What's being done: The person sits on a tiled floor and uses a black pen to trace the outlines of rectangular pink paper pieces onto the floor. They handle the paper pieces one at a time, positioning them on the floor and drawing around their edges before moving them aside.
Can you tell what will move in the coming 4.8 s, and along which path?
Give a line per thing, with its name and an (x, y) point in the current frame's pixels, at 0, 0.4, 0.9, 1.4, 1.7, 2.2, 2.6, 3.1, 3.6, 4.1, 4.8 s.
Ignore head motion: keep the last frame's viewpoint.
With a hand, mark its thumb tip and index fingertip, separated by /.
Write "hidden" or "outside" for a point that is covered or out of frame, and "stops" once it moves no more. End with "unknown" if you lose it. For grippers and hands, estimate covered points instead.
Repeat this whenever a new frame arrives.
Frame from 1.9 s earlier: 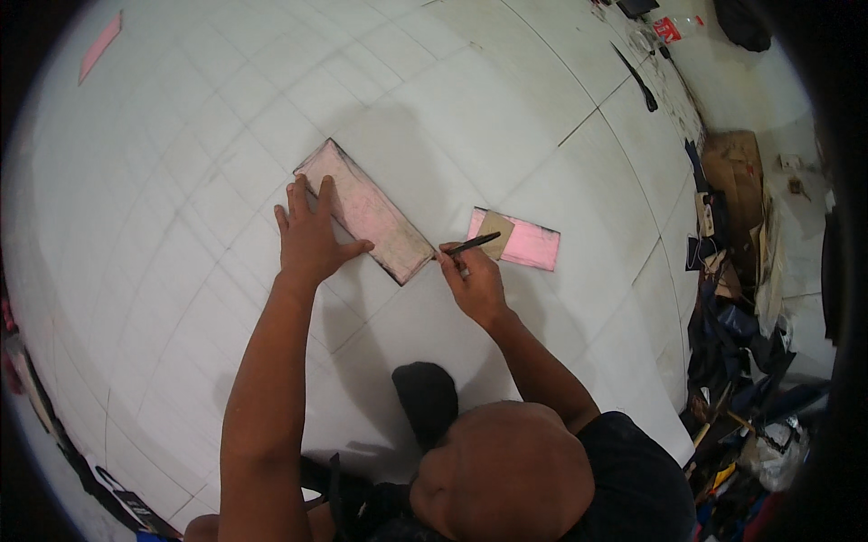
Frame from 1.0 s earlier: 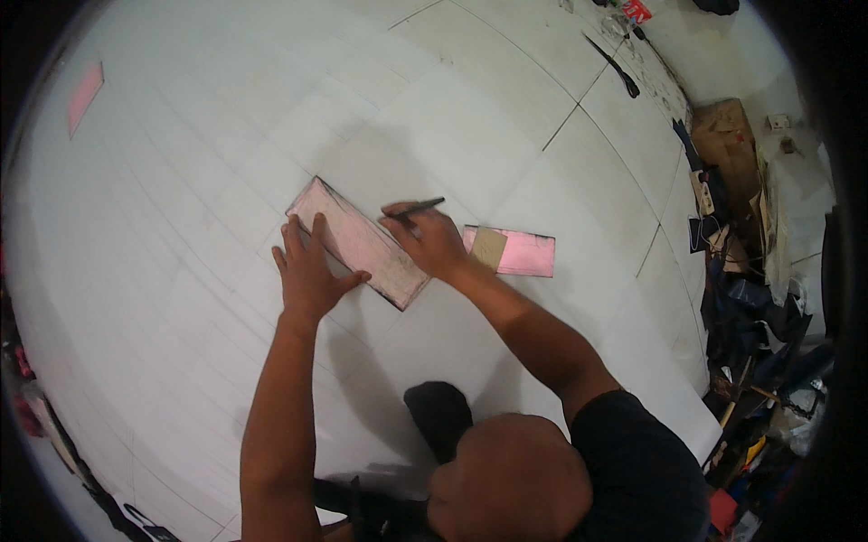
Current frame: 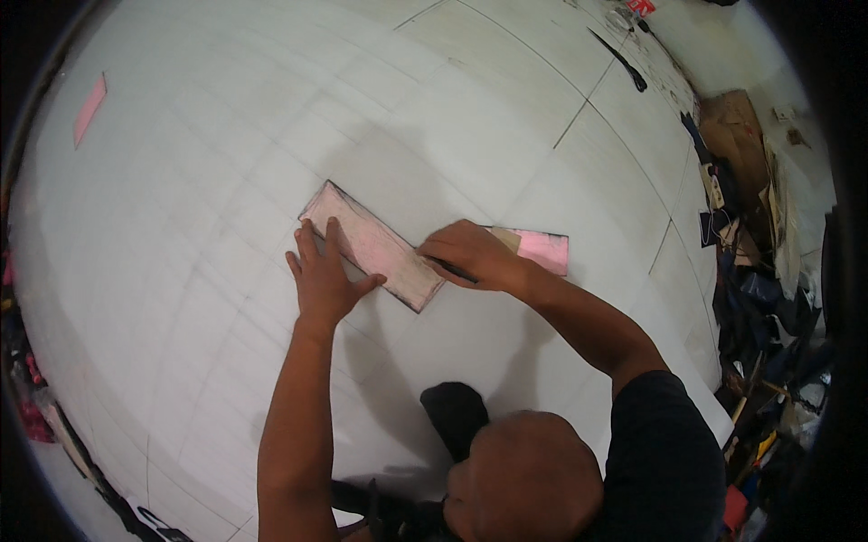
large pale pink rectangular template: (373, 245) (373, 245) (373, 245) (373, 245) (384, 255) (385, 199) (383, 211) (383, 211) (393, 204) stops
black pen: (449, 267) (479, 291) (423, 244) (376, 197) (406, 318) (426, 231) (524, 244) (530, 267) (452, 239) (463, 260) (462, 258)
small brown cardboard square: (505, 240) (505, 240) (505, 240) (505, 240) (505, 240) (505, 240) (503, 250) (516, 273) (530, 260) stops
right hand: (436, 267)/(422, 256) (463, 290)/(458, 282) (425, 261)/(435, 254) (361, 204)/(368, 199) (390, 326)/(384, 300) (412, 219)/(405, 203) (507, 259)/(510, 229) (513, 269)/(517, 249) (433, 246)/(431, 216) (443, 265)/(445, 235) (443, 261)/(444, 233)

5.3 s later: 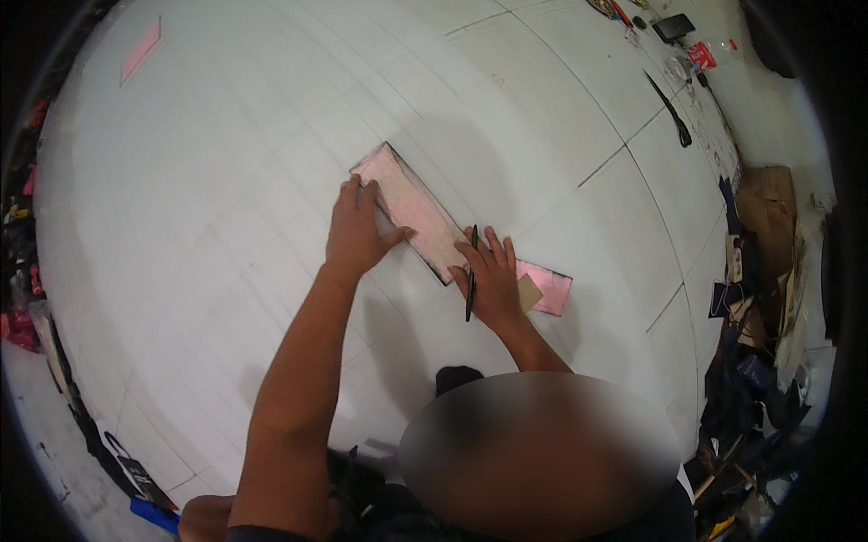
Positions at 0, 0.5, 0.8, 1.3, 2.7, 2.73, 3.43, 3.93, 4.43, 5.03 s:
black pen: (471, 274) (473, 277) (474, 277) (475, 278) (514, 258) (514, 259) (472, 312) (528, 298) (421, 136) (426, 194)
smaller bright pink rectangular template: (542, 287) (542, 287) (542, 287) (542, 287) (542, 287) (542, 287) (542, 287) (522, 301) (512, 304) (512, 304)
small brown cardboard square: (529, 293) (529, 293) (529, 293) (529, 293) (529, 293) (529, 293) (529, 293) (524, 323) (533, 313) (533, 313)

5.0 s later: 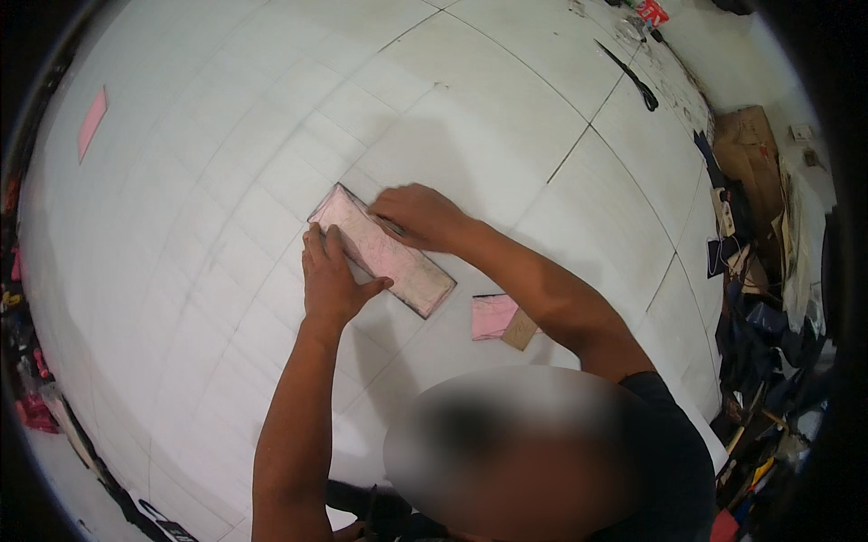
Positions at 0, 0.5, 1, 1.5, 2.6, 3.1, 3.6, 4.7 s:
large pale pink rectangular template: (382, 251) (382, 251) (382, 251) (407, 232) (408, 212) stops
black pen: (387, 224) (485, 300) (371, 202) (470, 299) (475, 277) (484, 272) (485, 277) (505, 269)
left hand: (385, 283)/(330, 227) (382, 282)/(328, 227) (380, 282)/(329, 228) (417, 269)/(363, 211) (416, 243)/(360, 191) (421, 243)/(357, 188) (416, 251)/(358, 188) (418, 251)/(361, 187)
right hand: (388, 226)/(377, 215) (469, 299)/(464, 289) (382, 227)/(392, 218) (450, 282)/(446, 264) (458, 268)/(460, 244) (466, 263)/(471, 238) (463, 270)/(471, 244) (478, 285)/(477, 276)

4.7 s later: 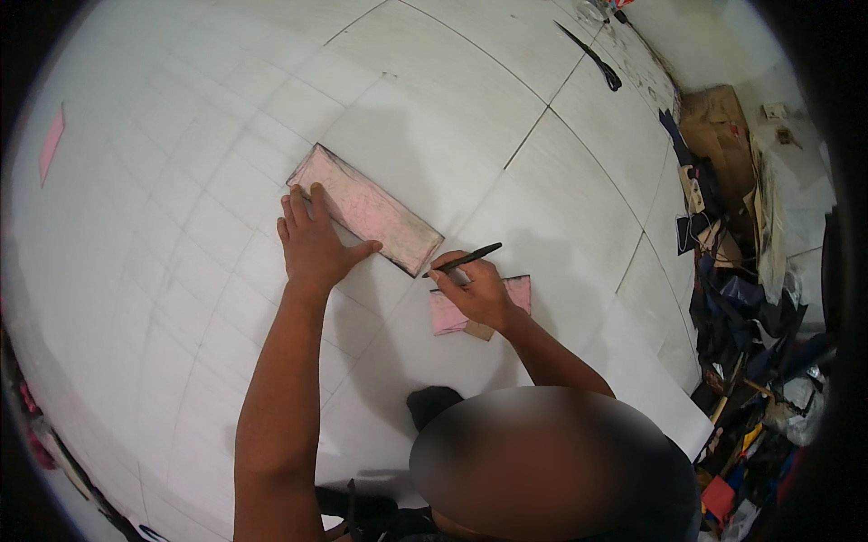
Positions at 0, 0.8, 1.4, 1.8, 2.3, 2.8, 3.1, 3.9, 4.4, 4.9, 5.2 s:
large pale pink rectangular template: (365, 209) (365, 209) (365, 209) (365, 209) (365, 209) (365, 209) (365, 209) (365, 209) (399, 172) stops
black pen: (464, 259) (475, 231) (435, 190) (343, 138) (421, 211) (484, 252) (470, 236) (417, 200) (462, 237) stops
right hand: (436, 277)/(435, 268) (452, 242)/(456, 233) (404, 198)/(403, 188) (331, 148)/(327, 143) (403, 207)/(395, 197) (466, 256)/(457, 245) (453, 244)/(454, 236) (398, 194)/(394, 179) (449, 233)/(454, 213) stops

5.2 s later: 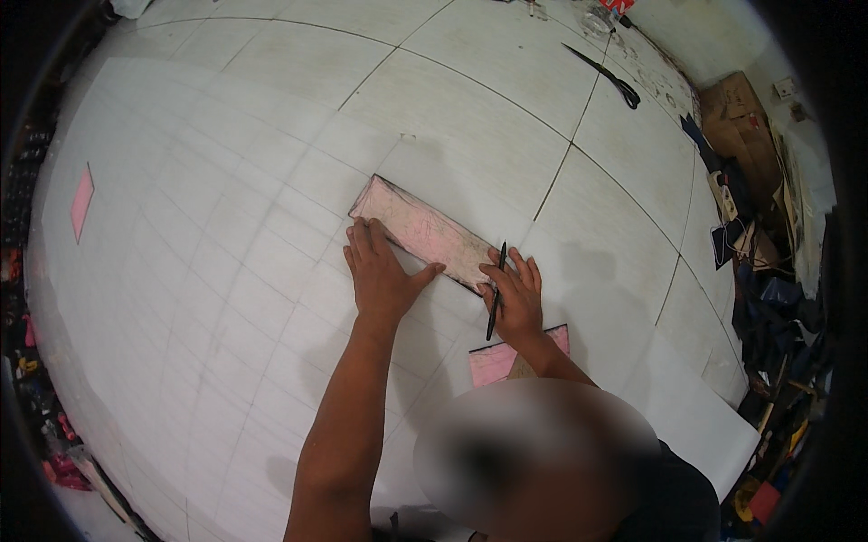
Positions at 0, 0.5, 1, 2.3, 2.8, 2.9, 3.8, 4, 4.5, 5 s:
black pen: (496, 290) (497, 289) (494, 290) (398, 171) (500, 240) (516, 252) (528, 270) (488, 312) (518, 281) (537, 246)
right hand: (483, 287)/(484, 267) (483, 284)/(485, 264) (481, 286)/(484, 267) (384, 179)/(381, 170) (480, 242)/(474, 232) (497, 253)/(492, 243) (512, 274)/(512, 264) (489, 307)/(490, 291) (496, 292)/(494, 286) (511, 257)/(513, 254)

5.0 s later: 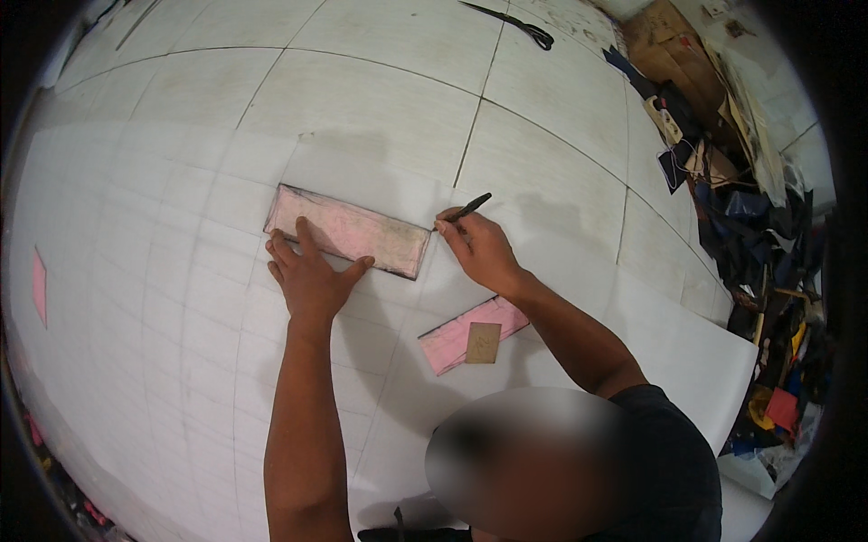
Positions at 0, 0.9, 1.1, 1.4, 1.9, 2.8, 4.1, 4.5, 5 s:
large pale pink rectangular template: (347, 230) (347, 230) (347, 230) (347, 230) (350, 212) (362, 186) stops
black pen: (464, 211) (303, 173) (345, 198) (458, 229) (475, 224) (467, 227) (497, 213) (490, 211) (463, 193)
left hand: (366, 263)/(294, 220) (368, 263)/(296, 221) (366, 263)/(295, 221) (364, 264)/(294, 222) (366, 244)/(297, 203) (379, 216)/(306, 183) stops
right hand: (438, 230)/(441, 226) (291, 187)/(288, 179) (330, 204)/(327, 197) (433, 235)/(432, 224) (458, 205)/(456, 193) (447, 210)/(449, 195) (479, 196)/(474, 179) (462, 211)/(456, 203) (438, 216)/(444, 218)

